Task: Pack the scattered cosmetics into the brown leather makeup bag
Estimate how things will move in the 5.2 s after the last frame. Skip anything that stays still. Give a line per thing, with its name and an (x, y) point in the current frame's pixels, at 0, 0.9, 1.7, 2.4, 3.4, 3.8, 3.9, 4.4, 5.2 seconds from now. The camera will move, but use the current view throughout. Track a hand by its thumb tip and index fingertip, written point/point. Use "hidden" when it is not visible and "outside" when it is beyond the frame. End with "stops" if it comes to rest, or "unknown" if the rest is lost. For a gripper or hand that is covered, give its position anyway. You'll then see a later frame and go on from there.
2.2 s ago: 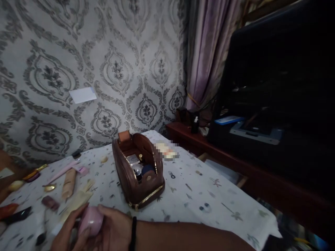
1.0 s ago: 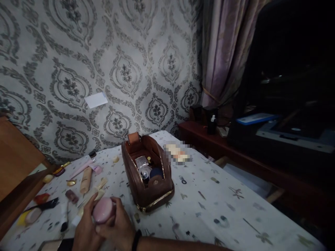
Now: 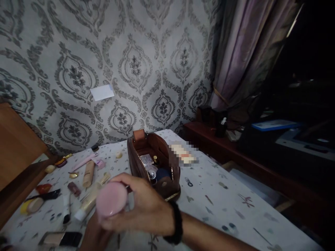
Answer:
round pink jar: (113, 200) (158, 161) (160, 167) (163, 167) (160, 163) (162, 164) (162, 164) (155, 155) hidden
left hand: (121, 209)/(116, 194) (118, 218)/(119, 202) (120, 225)/(123, 212) (121, 224)/(124, 213) (122, 226)/(125, 217) (138, 177)/(139, 163) (155, 172)/(152, 159) (153, 179)/(159, 176) (147, 177)/(155, 165)
right hand: (101, 227)/(106, 188) (161, 171)/(153, 156) (168, 176)/(155, 164) (169, 177)/(157, 163) (166, 168)/(156, 158) (167, 171)/(156, 160) (168, 171)/(156, 161) (158, 158)/(152, 151) (155, 170)/(152, 166)

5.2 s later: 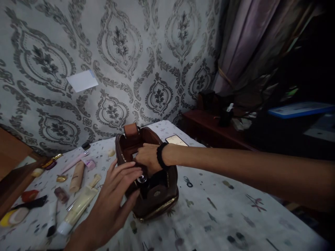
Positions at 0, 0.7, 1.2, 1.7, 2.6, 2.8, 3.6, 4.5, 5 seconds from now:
left hand: (134, 189)/(142, 174) (104, 207)/(109, 190) (99, 214)/(104, 196) (86, 216)/(93, 205) (53, 225)/(62, 217) (52, 215)/(59, 209) (31, 210)/(33, 200) unknown
right hand: (147, 173)/(144, 167) (146, 171)/(139, 166) (146, 164)/(139, 174) (129, 158)/(121, 156) (64, 240)/(79, 242) (66, 245)/(80, 245) (64, 250)/(80, 250) outside outside

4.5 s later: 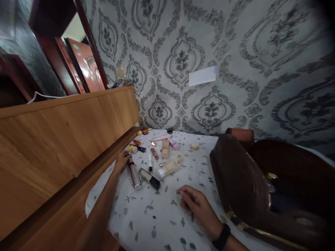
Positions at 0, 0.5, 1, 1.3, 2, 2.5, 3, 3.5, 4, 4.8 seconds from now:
green jar with dark lid: (128, 154) (133, 151) (182, 174) (181, 178) (183, 183) (182, 183) (179, 185) (179, 185) (189, 179) (320, 169)
right hand: (179, 189)/(179, 197) (179, 189)/(179, 197) (193, 181)/(183, 180) (192, 185)/(186, 178) (191, 185)/(187, 177) (191, 185)/(187, 177) (191, 190)/(186, 181) (192, 194)/(187, 182) (205, 194)/(194, 173) outside/(320, 157)

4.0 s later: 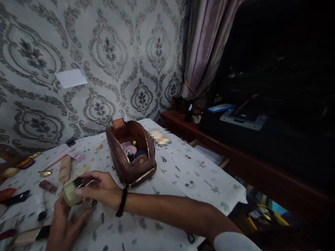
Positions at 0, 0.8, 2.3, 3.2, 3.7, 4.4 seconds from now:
green jar with dark lid: (73, 192) (124, 131) (127, 129) hidden hidden hidden
right hand: (70, 202)/(75, 182) (123, 132)/(120, 127) (127, 133)/(121, 122) (127, 140)/(125, 136) (125, 145)/(127, 140) (120, 135)/(128, 135)

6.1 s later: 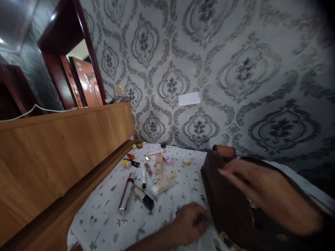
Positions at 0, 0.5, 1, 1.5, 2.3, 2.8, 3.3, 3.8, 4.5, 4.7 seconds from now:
black tube with silver cap: (135, 164) (135, 164) (135, 164) (135, 164) hidden hidden (154, 170) (169, 191) (205, 226) (201, 217)
foundation bottle with black cap: (143, 197) (143, 197) (147, 203) (152, 211) (160, 210) stops
left hand: (203, 227)/(211, 224) (191, 204)/(196, 204) (149, 197)/(146, 183) (157, 197)/(156, 183) (136, 167)/(139, 165) (135, 167)/(139, 166) (148, 164)/(144, 166) (159, 181)/(156, 179) (193, 223)/(191, 219) (189, 218)/(188, 205)
right hand: (220, 173)/(225, 178) (193, 217)/(197, 232) unknown

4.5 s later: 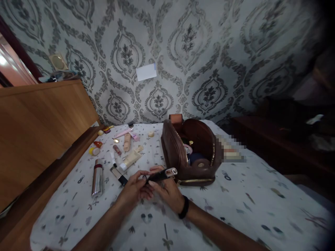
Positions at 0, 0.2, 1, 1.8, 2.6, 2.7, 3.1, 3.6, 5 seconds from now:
black tube with silver cap: (161, 176) (158, 171) (149, 149) (196, 123) (198, 122) (199, 122) (199, 123) (199, 124) (202, 128)
left hand: (151, 178)/(152, 175) (147, 176)/(147, 167) (132, 141)/(134, 139) (186, 121)/(191, 120) (189, 118)/(191, 117) (190, 118)/(192, 117) (191, 119)/(195, 118) (192, 121)/(197, 118) (196, 121)/(199, 121)
right hand: (151, 180)/(150, 176) (152, 178)/(149, 174) (152, 182)/(150, 177) (153, 183)/(150, 184) stops

